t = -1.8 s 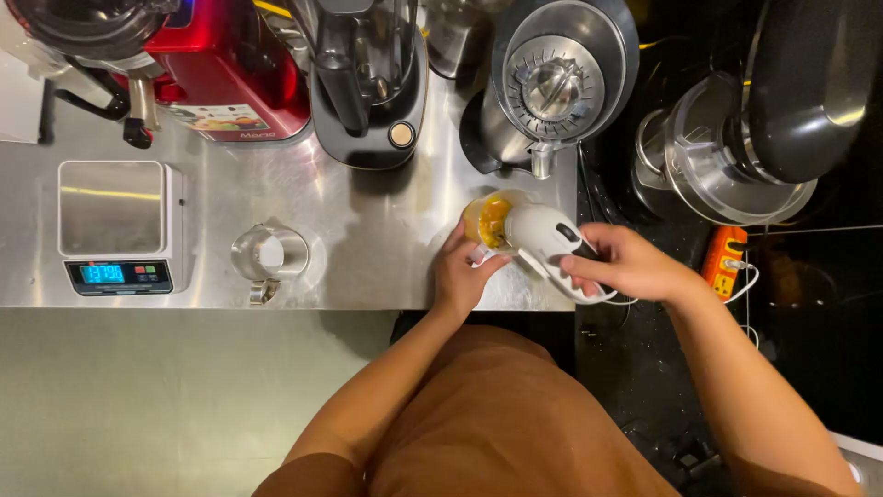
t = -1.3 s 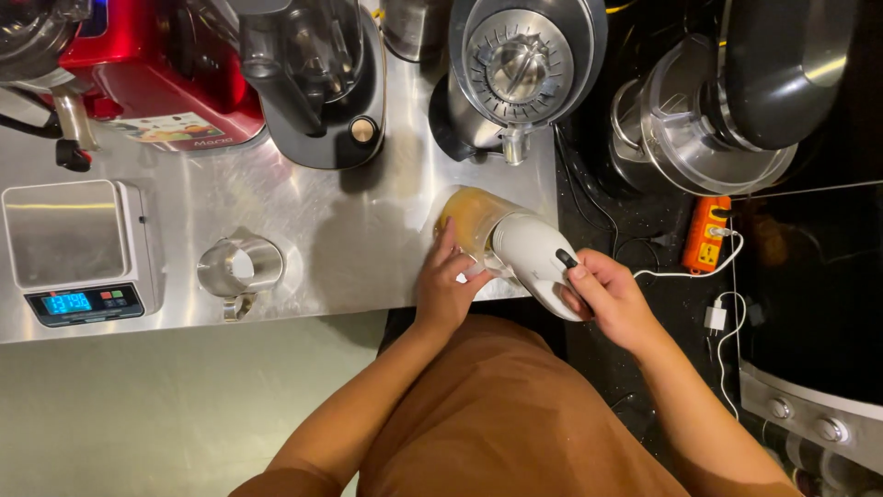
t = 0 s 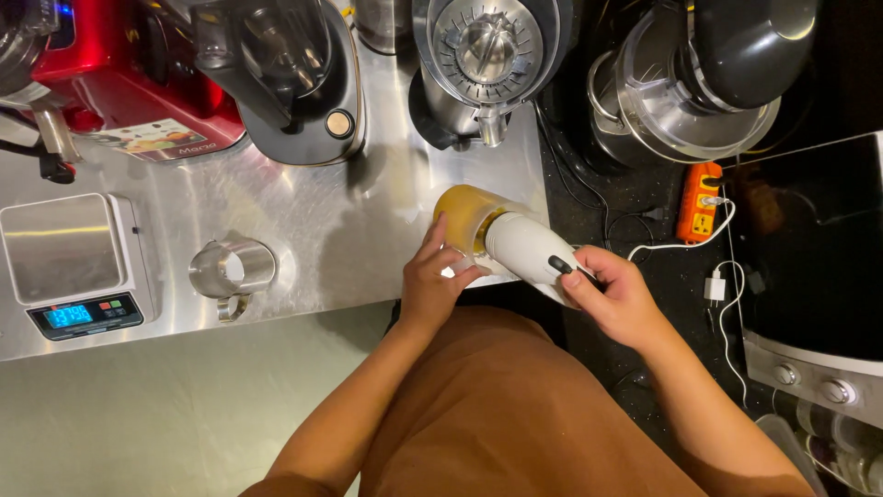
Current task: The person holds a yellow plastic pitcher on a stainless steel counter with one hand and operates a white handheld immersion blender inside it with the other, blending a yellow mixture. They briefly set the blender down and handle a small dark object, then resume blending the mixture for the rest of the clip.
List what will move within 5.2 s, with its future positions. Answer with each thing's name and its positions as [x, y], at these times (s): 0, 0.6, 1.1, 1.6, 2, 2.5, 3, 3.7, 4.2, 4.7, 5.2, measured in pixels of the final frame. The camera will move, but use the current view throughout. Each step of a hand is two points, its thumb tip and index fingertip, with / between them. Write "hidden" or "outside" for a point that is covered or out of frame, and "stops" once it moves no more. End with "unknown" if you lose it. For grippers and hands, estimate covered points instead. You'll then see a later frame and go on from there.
white handheld mixer: [534, 254] [536, 256] [539, 260] [542, 265] [546, 264] [541, 264] [544, 265] [538, 263] [544, 263] [547, 267] [551, 269]
right hand: [567, 275]/[563, 282] [568, 280]/[564, 284] [554, 300]/[569, 290] [546, 306]/[566, 292] [550, 303]/[571, 295] [546, 305]/[563, 292] [546, 309]/[565, 297] [536, 308]/[548, 292] [539, 303]/[549, 287] [542, 309]/[551, 292] [546, 309]/[556, 294]

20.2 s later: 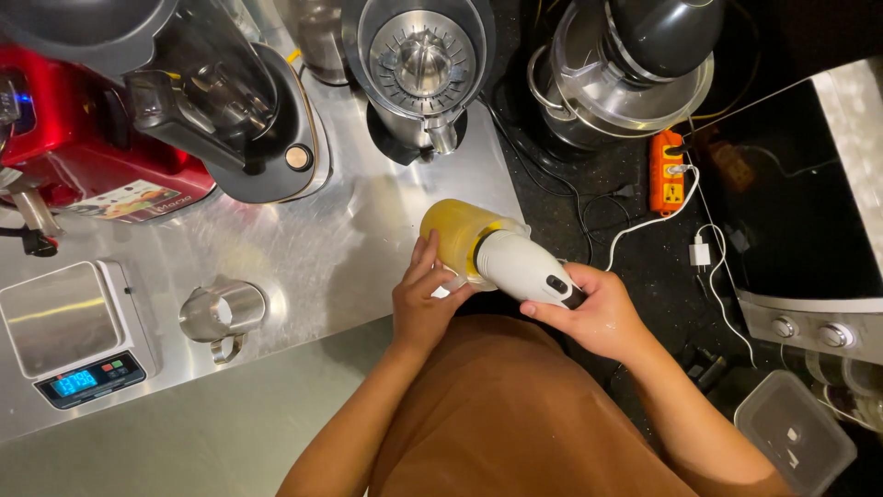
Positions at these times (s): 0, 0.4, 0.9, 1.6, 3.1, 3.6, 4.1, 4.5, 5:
white handheld mixer: [526, 269] [535, 269] [536, 267] [504, 259] [463, 247] [495, 248] [501, 252] [513, 258] [513, 259]
clear plastic pitcher with yellow mixture: [464, 239] [463, 233] [458, 226] [457, 252] [444, 262] [448, 252] [451, 242] [454, 234] [454, 234]
white charger plug with cable: [700, 254] [700, 254] [700, 254] [700, 254] [700, 254] [700, 254] [700, 254] [699, 242] [699, 226]
left hand: [470, 285]/[450, 281] [469, 282]/[448, 281] [467, 275]/[443, 274] [465, 291]/[446, 290] [451, 289]/[429, 266] [484, 270]/[503, 225] [482, 274]/[516, 229] [481, 265]/[502, 234] [481, 268]/[500, 238]
right hand: [530, 309]/[534, 290] [538, 314]/[547, 298] [538, 314]/[548, 292] [503, 289]/[513, 278] [464, 276]/[490, 266] [491, 269]/[492, 245] [496, 273]/[493, 238] [703, 240]/[709, 239] [681, 267]/[685, 261]

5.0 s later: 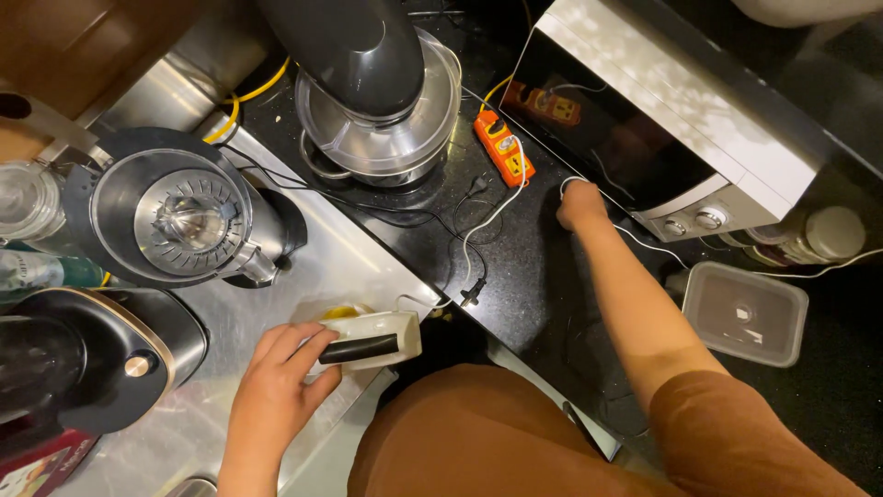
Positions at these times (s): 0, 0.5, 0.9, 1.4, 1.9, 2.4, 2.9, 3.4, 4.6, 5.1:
white handheld mixer: [359, 342] [361, 343] [364, 343] [381, 320] [391, 304] [317, 328] [325, 336] [351, 330] [363, 336] [364, 334]
clear plastic pitcher with yellow mixture: [331, 316] [331, 316] [331, 316] [331, 316] [331, 316] [331, 316] [343, 337] [337, 330] [296, 344] [301, 348]
white charger plug with cable: [548, 176] [536, 163] [533, 165] [525, 150] stops
right hand: [567, 206]/[568, 198] [525, 167]/[538, 155] [525, 171]/[538, 167] [523, 209]/[536, 206] [367, 347]/[361, 335] [344, 343]/[337, 321] [339, 358]/[347, 320] [367, 349]/[375, 326] [385, 370]/[384, 345] [386, 366]/[393, 345]

